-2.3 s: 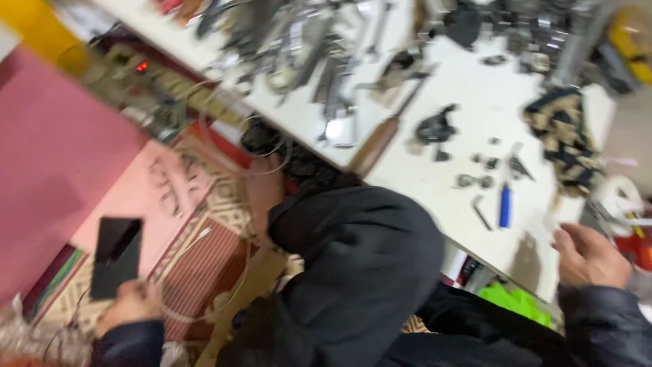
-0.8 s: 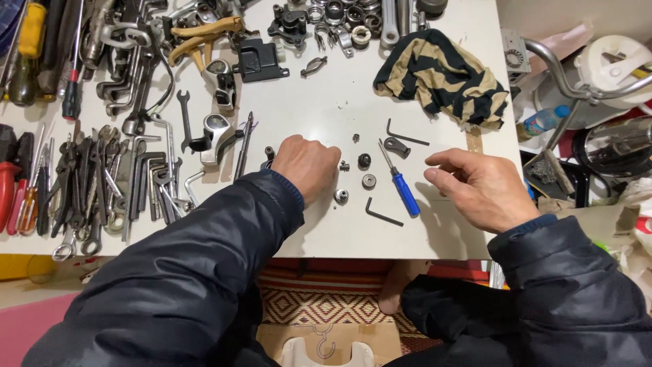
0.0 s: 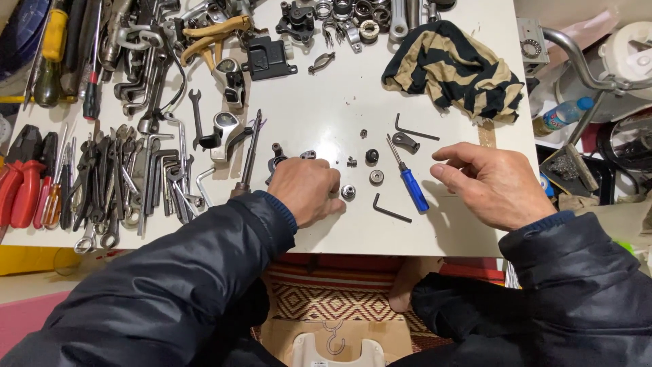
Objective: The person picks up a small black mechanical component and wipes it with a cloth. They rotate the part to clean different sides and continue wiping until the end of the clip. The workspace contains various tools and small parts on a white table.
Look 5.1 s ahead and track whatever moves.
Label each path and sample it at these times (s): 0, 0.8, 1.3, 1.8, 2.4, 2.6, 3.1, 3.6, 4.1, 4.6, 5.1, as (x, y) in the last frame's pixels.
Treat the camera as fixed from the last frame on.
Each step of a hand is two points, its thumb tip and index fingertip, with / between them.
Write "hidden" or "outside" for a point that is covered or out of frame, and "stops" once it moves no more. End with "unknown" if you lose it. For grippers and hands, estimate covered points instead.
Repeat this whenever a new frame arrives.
left hand: (339, 203)/(327, 191) (327, 191)/(322, 189) (320, 175)/(316, 179) (320, 174)/(317, 171) (307, 143)/(303, 136) (282, 142)/(278, 134) (253, 150)/(253, 148) (246, 156)/(252, 150) (257, 171)/(252, 147) (286, 181)/(258, 161) (276, 175)/(265, 148)
right hand: (441, 171)/(439, 164) (430, 178)/(430, 170) (470, 156)/(466, 150) (491, 134)/(493, 126) (465, 134)/(470, 129) (466, 133)/(471, 131) (382, 148)/(380, 148) (328, 174)/(334, 171) (357, 141)/(356, 137) (416, 114)/(420, 109) (399, 120)/(405, 111)

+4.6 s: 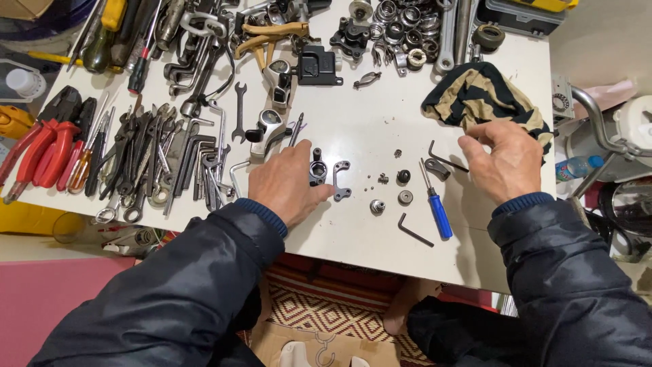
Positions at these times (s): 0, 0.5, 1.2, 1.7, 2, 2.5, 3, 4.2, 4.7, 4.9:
black brake caliper body: (317, 169) (317, 164) (368, 133) (376, 162) (373, 175) (380, 178) (381, 186) (357, 172) (358, 167) (355, 166)
left hand: (330, 189)/(304, 166) (319, 182)/(309, 153) (366, 152)/(363, 132) (392, 187)/(375, 140) (401, 188)/(391, 152) (408, 196)/(396, 161) (413, 211)/(400, 162) (395, 182)/(397, 165) (390, 175)/(394, 160) (389, 169)/(395, 158)
right hand: (467, 140)/(470, 136) (450, 144)/(455, 137) (386, 182)/(383, 171) (405, 170)/(389, 174) (405, 183)/(396, 178) (412, 182)/(407, 184) (413, 185)/(403, 180) (396, 177)/(400, 182) (396, 172)/(399, 175) (398, 170)/(390, 180)

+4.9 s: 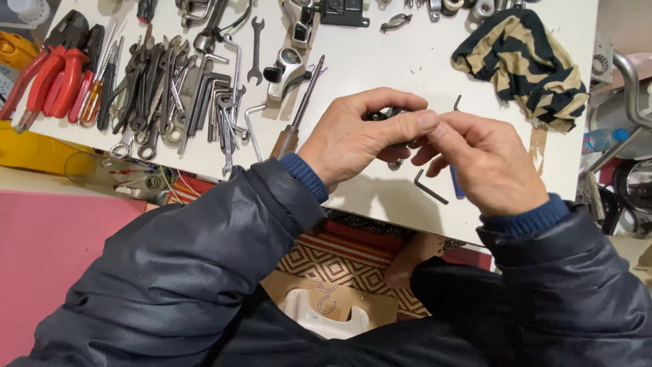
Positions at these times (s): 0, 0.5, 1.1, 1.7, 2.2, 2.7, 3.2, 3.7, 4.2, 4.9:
black brake caliper body: (387, 115) (388, 117) (389, 118) (388, 121) (387, 119) (397, 121) (399, 119) stops
left hand: (424, 122)/(427, 112) (424, 119)/(425, 112) (423, 118)/(424, 112) (429, 118)/(422, 111) (427, 118)/(415, 108) (428, 129)/(414, 103) (430, 136)/(415, 104) (429, 136)/(417, 104) (435, 143)/(423, 107) (428, 130)/(420, 102)
right hand: (429, 127)/(417, 138) (430, 131)/(422, 133) (433, 129)/(421, 126) (426, 130)/(426, 122) (426, 122)/(425, 116) (433, 127)/(423, 120) (433, 129)/(432, 115) (435, 128)/(434, 111) (438, 130)/(432, 117) (440, 127)/(431, 115)

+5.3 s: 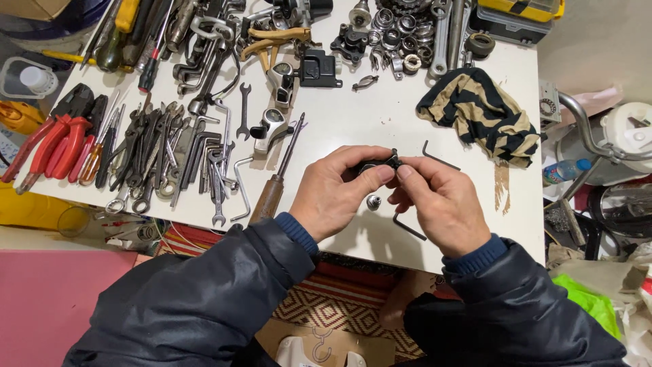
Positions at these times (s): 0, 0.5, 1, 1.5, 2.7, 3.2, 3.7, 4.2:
right hand: (404, 172)/(393, 166) (404, 173)/(396, 165) (401, 174)/(399, 162) (406, 168)/(398, 168) (400, 174)/(403, 160) (408, 163)/(400, 161) (402, 168)/(402, 158) (407, 165)/(405, 157)

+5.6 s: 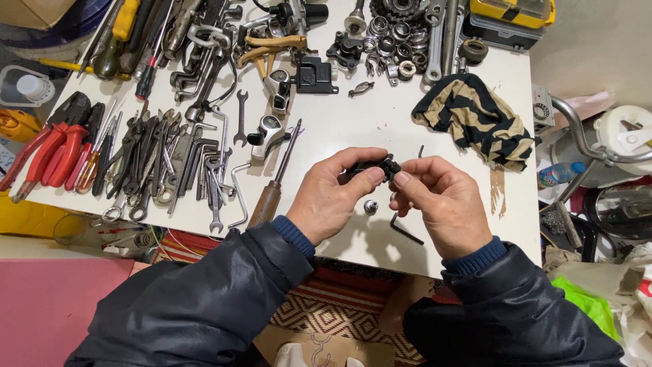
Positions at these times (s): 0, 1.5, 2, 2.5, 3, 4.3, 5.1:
black brake caliper body: (368, 167) (363, 167) (359, 169) (362, 170) (351, 170) (355, 156) (382, 162)
small black rubber boot: (393, 168) (387, 166) (386, 167) (385, 171) (408, 157) stops
left hand: (379, 170)/(381, 153) (377, 168)/(377, 155) (378, 166)/(376, 156) (374, 168)/(378, 159) (347, 150)/(355, 148) (337, 131)/(361, 153) (367, 141)/(381, 145)
right hand: (399, 175)/(400, 171) (392, 175)/(390, 175) (392, 179)/(394, 176) (391, 176)/(389, 170) (413, 162)/(413, 159) (415, 144)/(411, 143) (457, 133)/(455, 124)

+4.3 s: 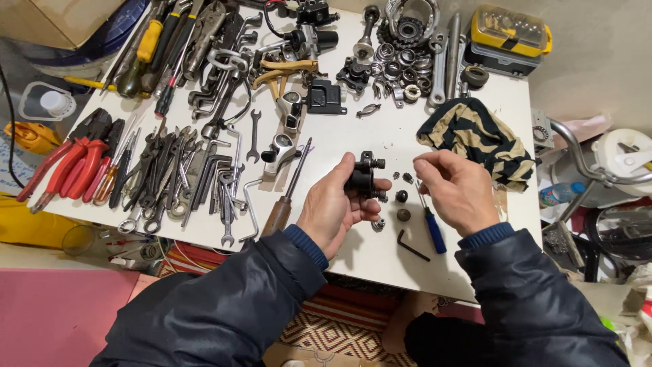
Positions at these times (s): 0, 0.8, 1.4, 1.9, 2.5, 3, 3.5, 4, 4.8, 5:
black brake caliper body: (364, 176) (391, 182) (403, 192) (438, 195) (468, 218) (465, 217) (460, 213) (468, 218) (458, 208) (462, 209)
black and tan striped cloth: (476, 139) (476, 139) (478, 139) (525, 184) (485, 188) (475, 187) (478, 182) (475, 184) (460, 198) (462, 198)
left hand: (347, 152)/(369, 173) (377, 163)/(389, 166) (391, 162)/(409, 173) (432, 164)/(443, 176) (469, 196)/(470, 193) (463, 195)/(463, 200) (449, 186)/(462, 207) (454, 187)/(469, 216) (453, 184)/(451, 208) (458, 189)/(453, 209)
right hand: (420, 166)/(416, 165) (460, 158)/(458, 149) (508, 176)/(513, 164) (539, 188)/(539, 180) (488, 205)/(486, 199) (493, 197)/(497, 192) (494, 197)/(497, 199) (507, 194)/(506, 196) (472, 216)/(483, 198) (473, 212)/(486, 204)

